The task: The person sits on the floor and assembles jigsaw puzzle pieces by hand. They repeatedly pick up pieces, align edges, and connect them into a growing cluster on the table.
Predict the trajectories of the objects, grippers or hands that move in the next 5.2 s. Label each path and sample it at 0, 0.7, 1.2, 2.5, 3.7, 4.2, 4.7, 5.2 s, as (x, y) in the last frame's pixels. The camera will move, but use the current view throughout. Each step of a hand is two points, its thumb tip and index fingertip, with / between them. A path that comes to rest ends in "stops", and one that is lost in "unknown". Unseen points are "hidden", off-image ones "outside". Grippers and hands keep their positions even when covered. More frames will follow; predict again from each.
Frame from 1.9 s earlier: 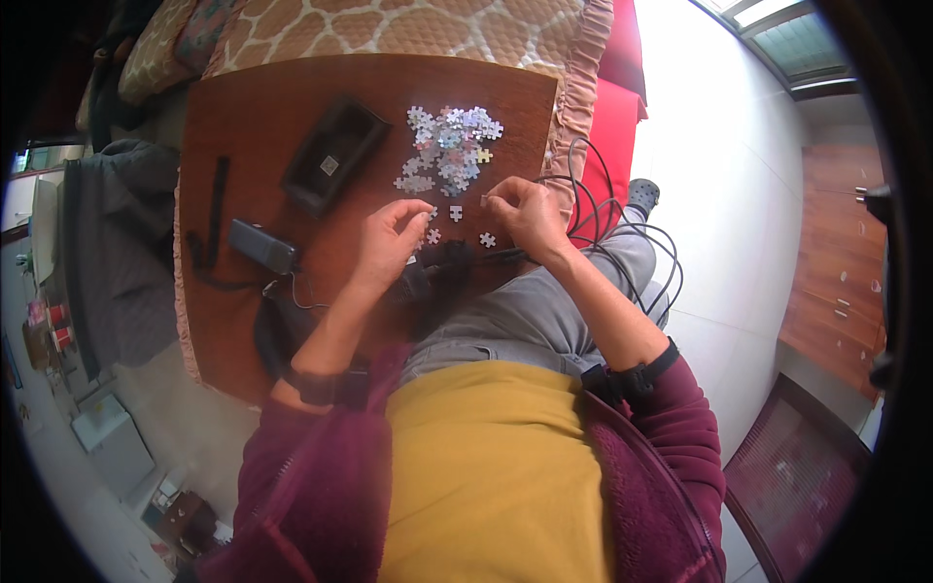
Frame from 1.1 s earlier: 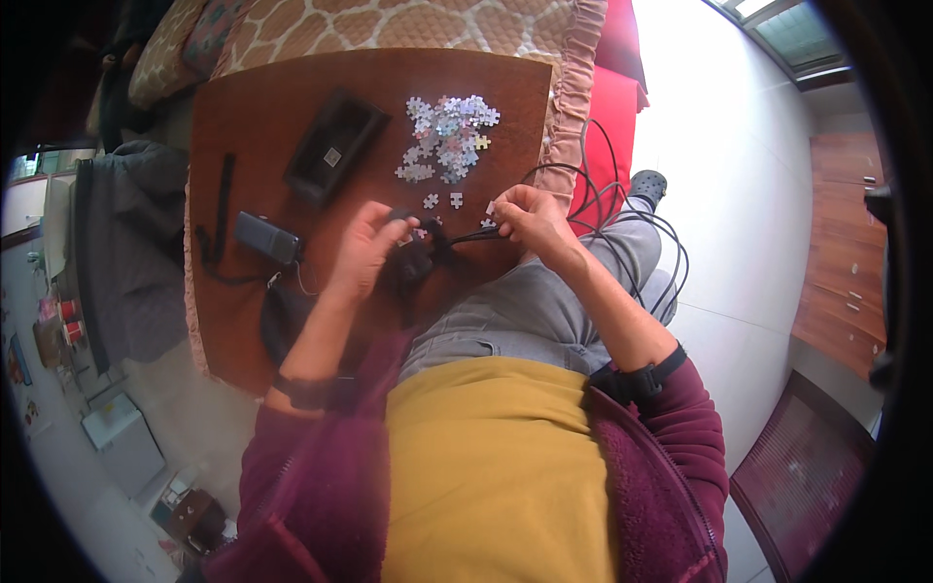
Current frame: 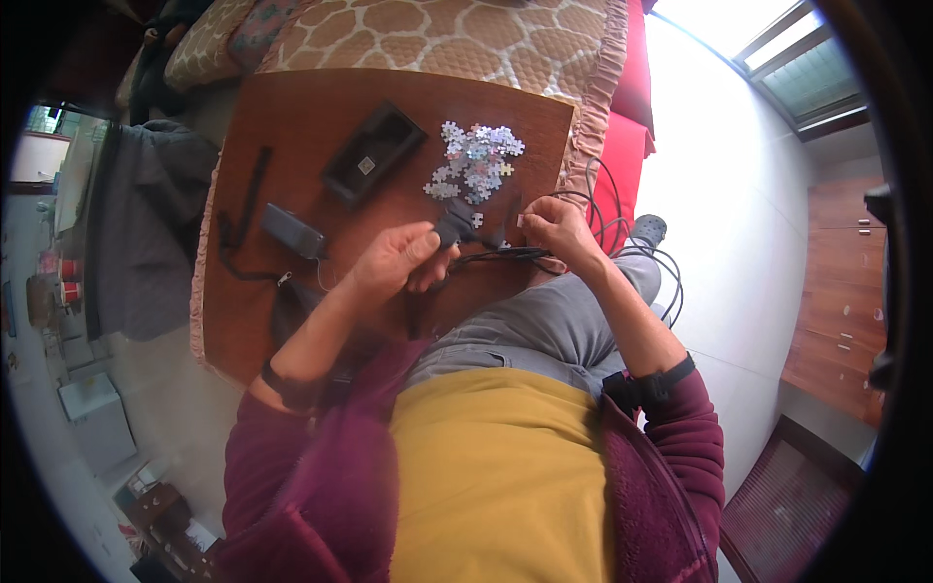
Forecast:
pink and white puzzle piece: (520, 220) (504, 219) (492, 230) (475, 271) (466, 242) (435, 235) stops
left hand: (439, 246)/(453, 256) (432, 314)/(425, 306) (475, 223)/(487, 243) (464, 261)/(461, 266) (461, 253)/(462, 233) (435, 248)/(430, 229) stops
right hand: (527, 216)/(528, 220) (511, 219)/(507, 220) (505, 243)/(508, 233) (485, 267)/(482, 259) (492, 246)/(490, 252) (482, 228)/(474, 216) (486, 227)/(480, 218) (483, 226)/(481, 221)

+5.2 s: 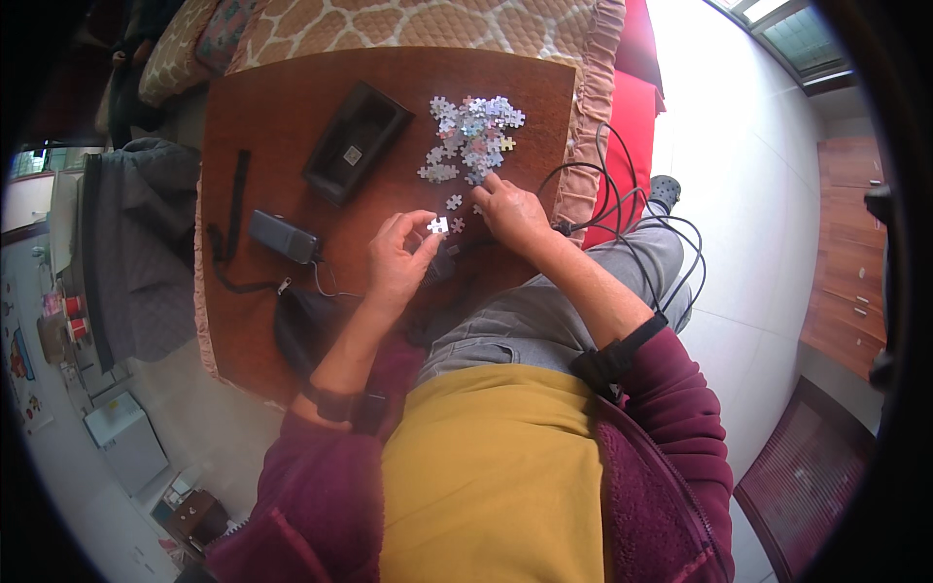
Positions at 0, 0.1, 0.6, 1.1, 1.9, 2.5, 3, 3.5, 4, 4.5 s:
black open box: (357, 141) (357, 141) (357, 141) (357, 141) (357, 141) (357, 138) (376, 193) (385, 198) stops
pink and white puzzle piece: (437, 224) (434, 223) (428, 219) (398, 189) (355, 149) hidden hidden hidden hidden hidden
pale puzzle piece: (478, 207) (478, 207) (476, 205) (458, 221) hidden hidden hidden hidden hidden hidden
pink puzzle piece: (442, 230) (442, 230) (442, 230) (442, 230) (442, 230) (442, 230) hidden hidden hidden (468, 237)
left hand: (438, 238)/(431, 218) (436, 236)/(427, 218) (430, 228)/(425, 213) (430, 226)/(442, 223) (352, 146)/(352, 144) (367, 187)/(363, 158) (377, 245)/(381, 217) (387, 249)/(393, 222) (439, 233)/(443, 229) (457, 233)/(456, 243)
right hand: (488, 206)/(484, 201) (488, 206)/(485, 200) (484, 204)/(485, 203) (469, 217)/(469, 215) (489, 226)/(488, 223) (458, 225)/(441, 207) (446, 238)/(438, 233) (452, 225)/(450, 217) (481, 214)/(480, 209) (490, 248)/(487, 237)

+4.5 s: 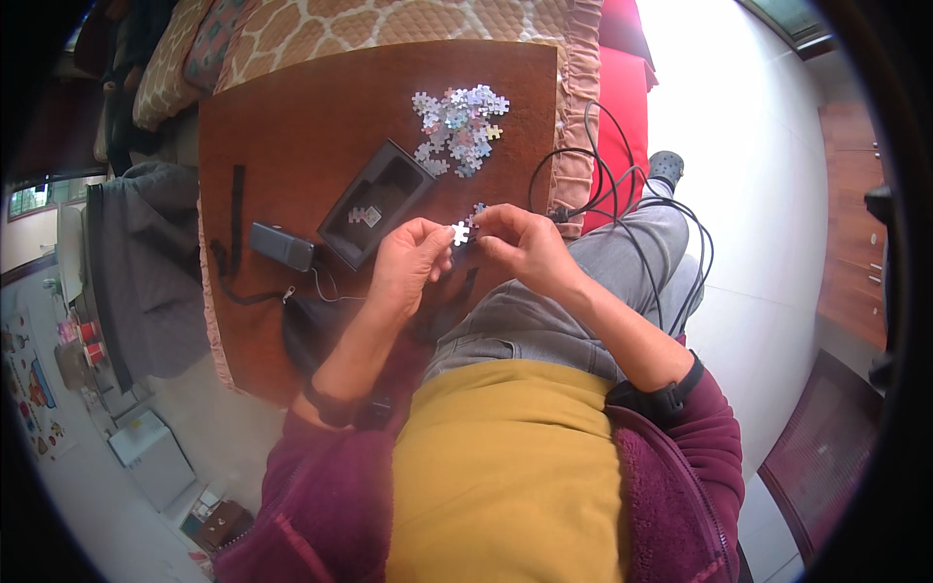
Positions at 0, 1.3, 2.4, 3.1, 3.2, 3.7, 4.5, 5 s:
pale lavender puzzle piece: (480, 208) (480, 208) hidden (473, 230) (474, 233) (478, 252) (489, 229) (487, 234)
pink puzzle piece: (459, 232) (467, 240) (370, 217) hidden hidden hidden hidden hidden
left hand: (449, 228)/(449, 238) (463, 246)/(461, 255) (443, 235)/(448, 240) (466, 238)/(463, 245) (466, 239)/(462, 246) (467, 251)/(467, 258) (480, 244)/(479, 230) (487, 249)/(479, 225)
right hand: (484, 241)/(480, 229) (481, 236)/(484, 244) (489, 209)/(489, 206) (499, 248)/(500, 225) (496, 252)/(498, 226) (494, 265)/(480, 237) (502, 235)/(498, 234) (499, 240)/(495, 240)

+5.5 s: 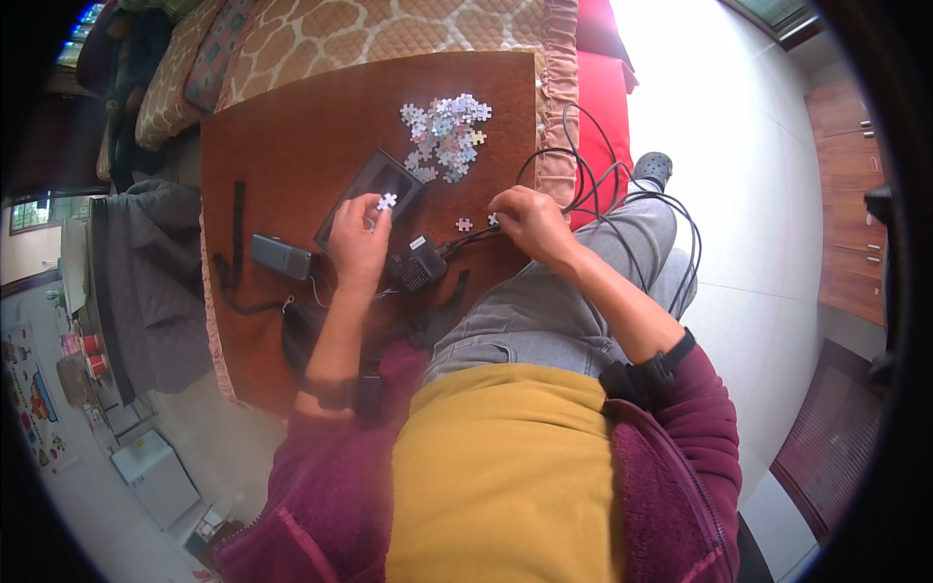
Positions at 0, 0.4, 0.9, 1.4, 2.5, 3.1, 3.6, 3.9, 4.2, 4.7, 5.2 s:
pink puzzle piece: (464, 224) (445, 212) (454, 212) (466, 212) (481, 238) (418, 202) hidden hidden hidden hidden hidden
whitish puzzle piece: (494, 219) (494, 219) (494, 219) (494, 219) (494, 219) (494, 219) hidden hidden hidden (481, 228) (472, 238)
left hand: (384, 213)/(377, 200) (367, 218)/(355, 201) (377, 216)/(372, 206) (442, 225)/(450, 234) (474, 238)/(474, 244) (414, 211)/(415, 215) (352, 205)/(350, 208) (365, 204)/(365, 206) (395, 213)/(393, 214) (460, 229)/(460, 227) (463, 236)/(461, 243)
right hand: (500, 215)/(494, 210) (452, 224)/(453, 221) (448, 224)/(451, 219) (478, 224)/(480, 219) (498, 244)/(495, 248) (509, 231)/(509, 226) (486, 212)/(485, 209) (487, 214)/(484, 209) (492, 215)/(486, 208) (490, 220)/(490, 218) (485, 229)/(480, 225)

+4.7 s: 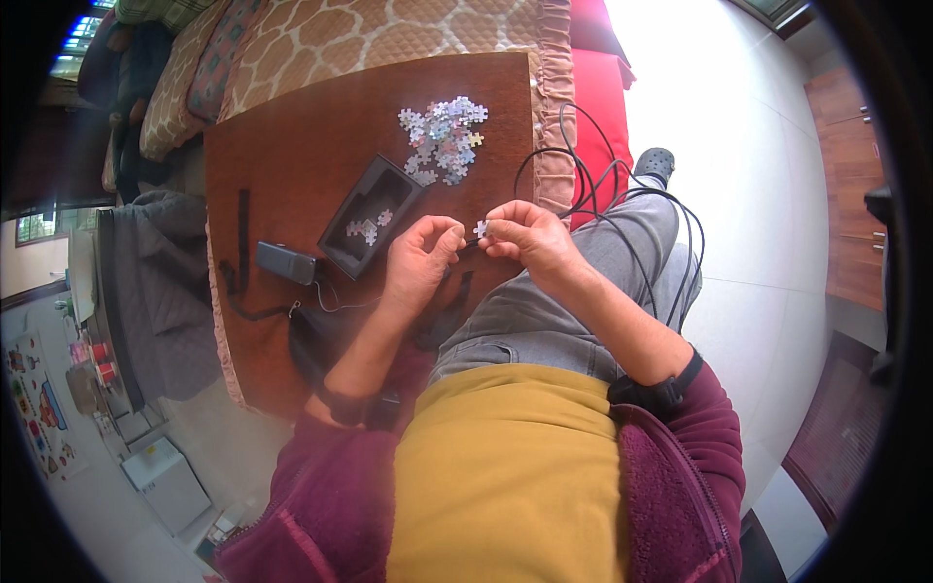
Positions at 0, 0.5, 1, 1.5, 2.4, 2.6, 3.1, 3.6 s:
whitish puzzle piece: (481, 229) (472, 239) (452, 227) hidden hidden hidden hidden hidden
handful of puzzle pieces: hidden hidden hidden hidden (462, 116) (438, 119) (451, 190) (483, 239)
left hand: (460, 231)/(460, 229) (463, 237)/(462, 245) (440, 227)/(439, 234) (385, 186)/(378, 178) (461, 128)/(459, 105) (446, 123)/(444, 108) (430, 167)/(454, 177) (479, 207)/(484, 222)
right hand: (490, 221)/(490, 218) (485, 229)/(481, 226) (490, 235)/(482, 232) (497, 234)/(491, 231) (509, 230)/(503, 228) (509, 230)/(503, 228) (512, 218)/(504, 214) (502, 216)/(501, 221)

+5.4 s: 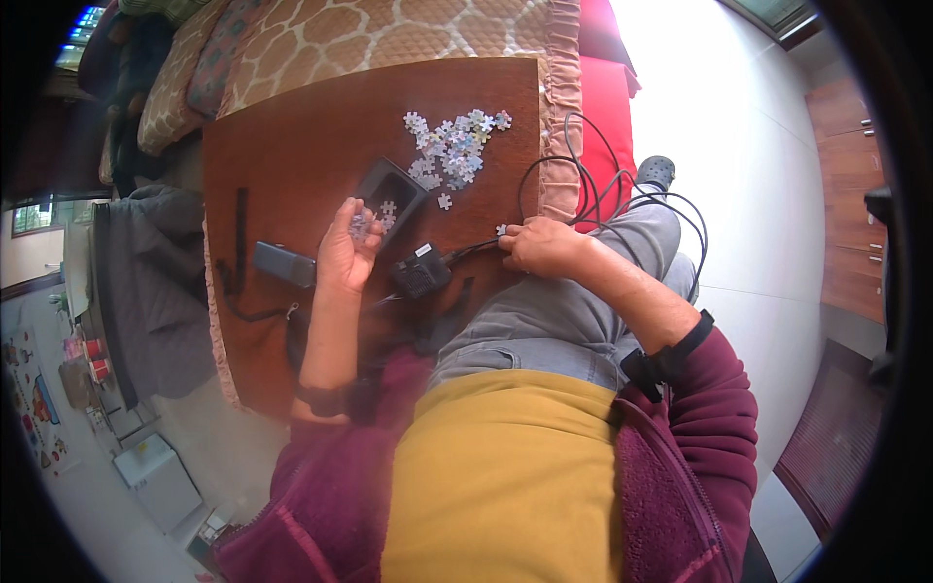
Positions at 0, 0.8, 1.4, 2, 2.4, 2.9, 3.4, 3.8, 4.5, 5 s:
handful of puzzle pieces: (360, 224) (407, 226) (488, 250) (449, 229) (373, 239) (451, 223) (458, 238) (467, 221) (479, 235) (488, 246)
white puzzle piece: hidden (486, 261) (511, 212) (465, 200) hidden hidden hidden hidden hidden hidden
left hand: (350, 200)/(357, 204) (404, 198)/(415, 202) (492, 212)/(494, 223) (449, 199)/(448, 208) (378, 189)/(377, 198) (453, 195)/(453, 203) (463, 209)/(464, 217) (482, 200)/(478, 205) (508, 233)/(496, 227) (500, 215)/(497, 224)
right hand: (522, 263)/(518, 263) (500, 258)/(498, 253) (523, 215)/(518, 205) (526, 217)/(520, 213) (520, 224)/(514, 216) (483, 240)/(481, 237) (494, 235)/(497, 230) (539, 259)/(539, 256) (540, 254)/(537, 249) (521, 241)/(519, 219)

